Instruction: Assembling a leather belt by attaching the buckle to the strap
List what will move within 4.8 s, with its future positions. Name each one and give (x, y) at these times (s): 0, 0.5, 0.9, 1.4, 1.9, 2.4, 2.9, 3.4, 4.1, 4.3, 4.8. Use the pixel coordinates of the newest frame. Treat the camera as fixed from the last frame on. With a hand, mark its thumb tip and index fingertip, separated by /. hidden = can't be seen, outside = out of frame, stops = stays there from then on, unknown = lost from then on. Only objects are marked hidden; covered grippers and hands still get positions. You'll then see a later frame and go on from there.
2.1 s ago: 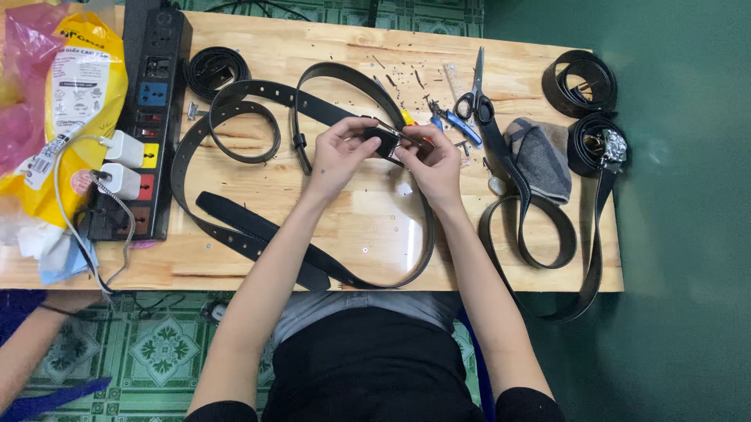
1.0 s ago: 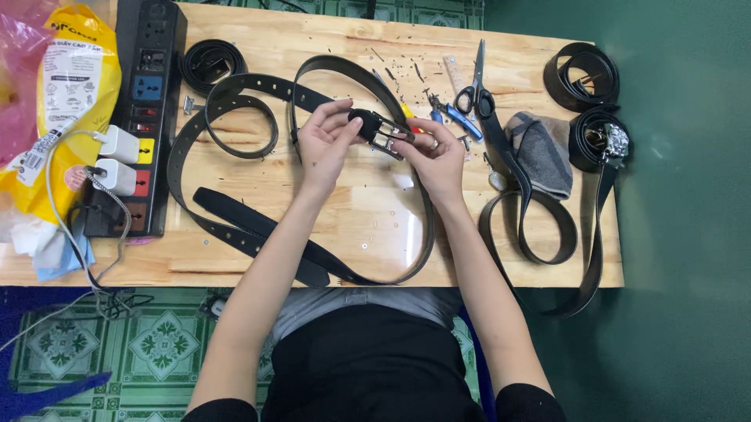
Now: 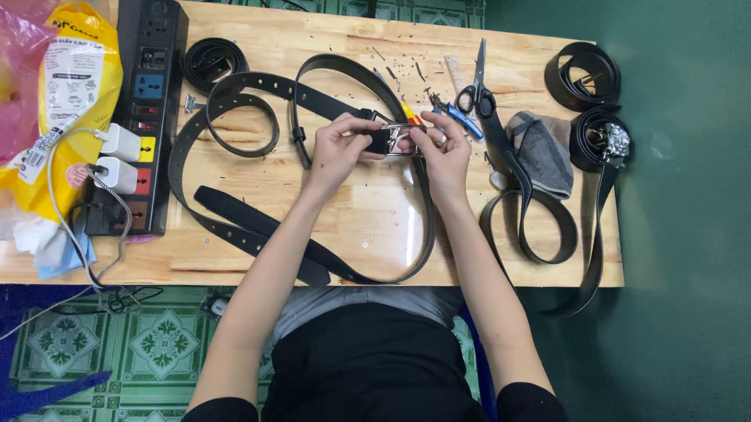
metal buckle with short black leather tab: (388, 141) (385, 137) (389, 139) (392, 138) (398, 138) (398, 136) (394, 137) (395, 137) (405, 99) (408, 92) (413, 90)
left hand: (371, 137)/(381, 123) (378, 136)/(369, 116) (389, 144)/(380, 128) (385, 140)/(380, 125) (388, 136)/(388, 125) (384, 135)/(384, 122) (381, 133)/(385, 118) (378, 136)/(384, 126) (390, 104)/(389, 96) (394, 104)/(391, 90) (404, 104)/(402, 91)
right hand: (414, 131)/(422, 114) (408, 136)/(417, 120) (390, 150)/(403, 119) (389, 147)/(402, 121) (396, 141)/(411, 121) (397, 140)/(413, 118) (392, 142)/(409, 120) (398, 139)/(416, 122) (401, 98)/(416, 78) (404, 97)/(415, 75) (409, 97)/(419, 77)

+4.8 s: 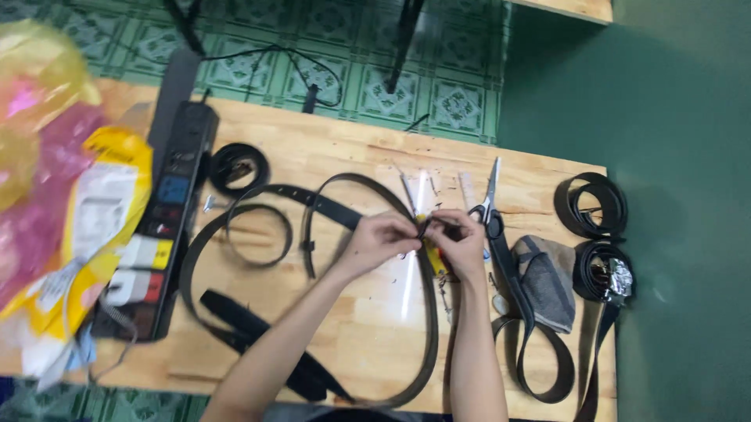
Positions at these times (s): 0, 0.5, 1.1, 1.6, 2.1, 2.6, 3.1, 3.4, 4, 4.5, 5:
metal buckle with short black leather tab: (426, 229) (424, 233) (425, 230) (423, 228) (423, 226) (419, 224) (408, 229) (404, 218) stops
left hand: (417, 245)/(416, 231) (409, 229)/(410, 225) (416, 232)/(419, 224) (418, 233)/(420, 221) (417, 234)/(418, 222) (419, 237)/(417, 218) (419, 241)/(405, 213) (409, 227)/(395, 202) (410, 231)/(397, 203) (413, 236)/(404, 213) (412, 232)/(402, 205)
right hand: (422, 230)/(433, 213) (422, 242)/(434, 217) (422, 236)/(428, 231) (425, 232)/(430, 232) (425, 232)/(433, 217) (421, 230)/(427, 212) (423, 229)/(430, 215) (419, 230)/(431, 211) (421, 226)/(419, 222) stops

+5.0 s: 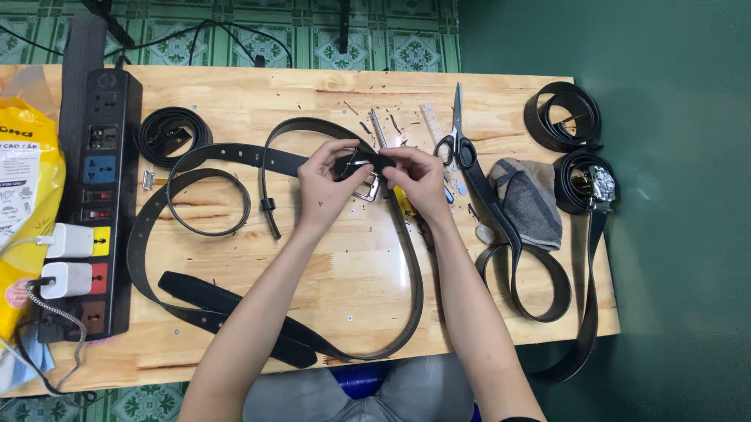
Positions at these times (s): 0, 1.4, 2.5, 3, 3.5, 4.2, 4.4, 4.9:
right hand: (383, 170)/(384, 152) (387, 162)/(385, 153) (389, 164)/(388, 162) (388, 173)/(387, 176) (390, 167)/(385, 171) (386, 165)/(388, 157) (395, 156)/(396, 153) (397, 155)/(398, 151)

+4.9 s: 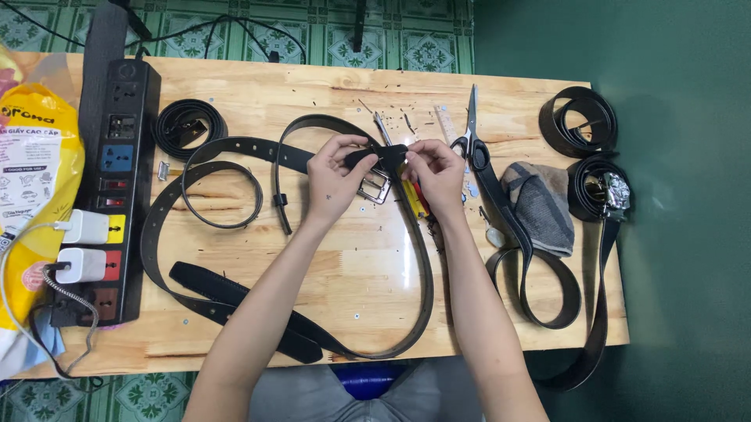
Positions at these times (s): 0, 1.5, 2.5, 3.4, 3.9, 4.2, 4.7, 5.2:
metal buckle with short black leather tab: (378, 157) (384, 153) (385, 152) (394, 156) (386, 161) (386, 157) (387, 141) (389, 156)
left hand: (375, 158)/(365, 141) (388, 164)/(384, 149) (378, 166)/(376, 155) (387, 168)/(376, 150) (372, 158)/(369, 153) (369, 159)/(368, 160) (353, 148)/(352, 149) (359, 150)/(356, 150)
right hand: (410, 155)/(410, 151) (392, 163)/(398, 154) (397, 159)/(401, 145) (402, 162)/(415, 151) (388, 173)/(400, 157) (387, 167)/(397, 155) (406, 154)/(411, 151) (400, 155)/(407, 137)

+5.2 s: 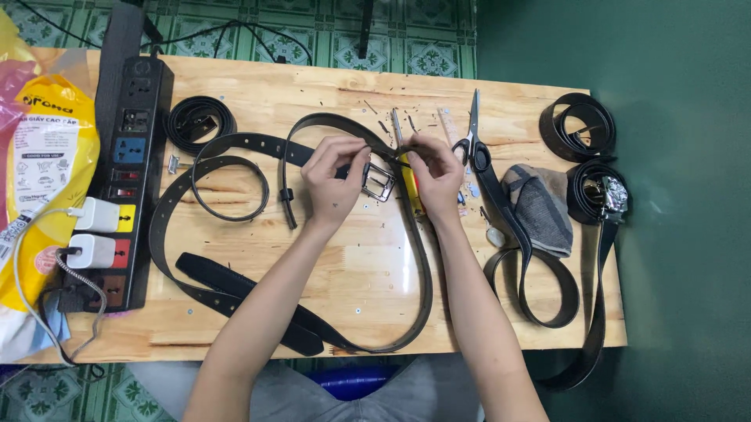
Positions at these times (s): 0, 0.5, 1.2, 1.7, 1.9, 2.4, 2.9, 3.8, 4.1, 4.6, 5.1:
left hand: (366, 144)/(363, 144) (363, 147)/(360, 141) (374, 153)/(372, 139) (377, 155)/(376, 138) (379, 156)/(378, 138) (392, 165)/(384, 141) (378, 154)/(375, 134) (375, 150)/(375, 137) (373, 153)/(373, 139) (367, 151)/(366, 142) (374, 152)/(370, 138)
right hand: (405, 151)/(412, 134) (422, 145)/(424, 130) (427, 144)/(433, 129) (418, 150)/(433, 126) (414, 152)/(430, 127) (417, 147)/(436, 131) (415, 150)/(432, 134) (402, 154)/(420, 138) (401, 155)/(419, 139) (398, 159)/(414, 141) (409, 151)/(423, 137)

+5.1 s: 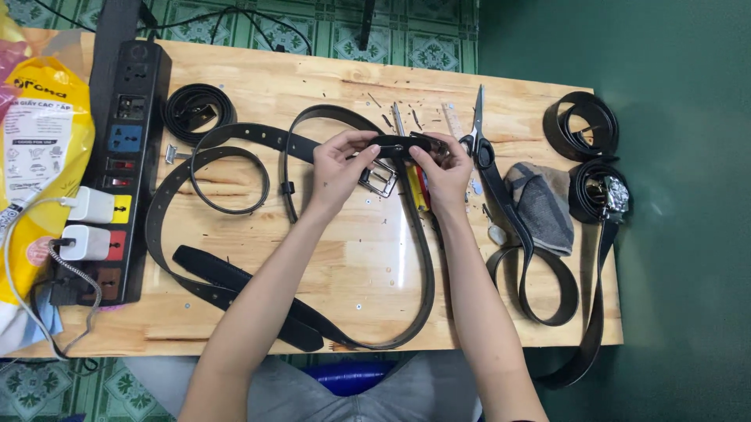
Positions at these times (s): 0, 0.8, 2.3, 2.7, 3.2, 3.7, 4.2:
right hand: (414, 147)/(428, 132) (409, 149)/(426, 132) (427, 142)/(439, 131) (443, 136)/(445, 130) (447, 137)/(444, 126) (409, 151)/(432, 122) (408, 154)/(427, 136)

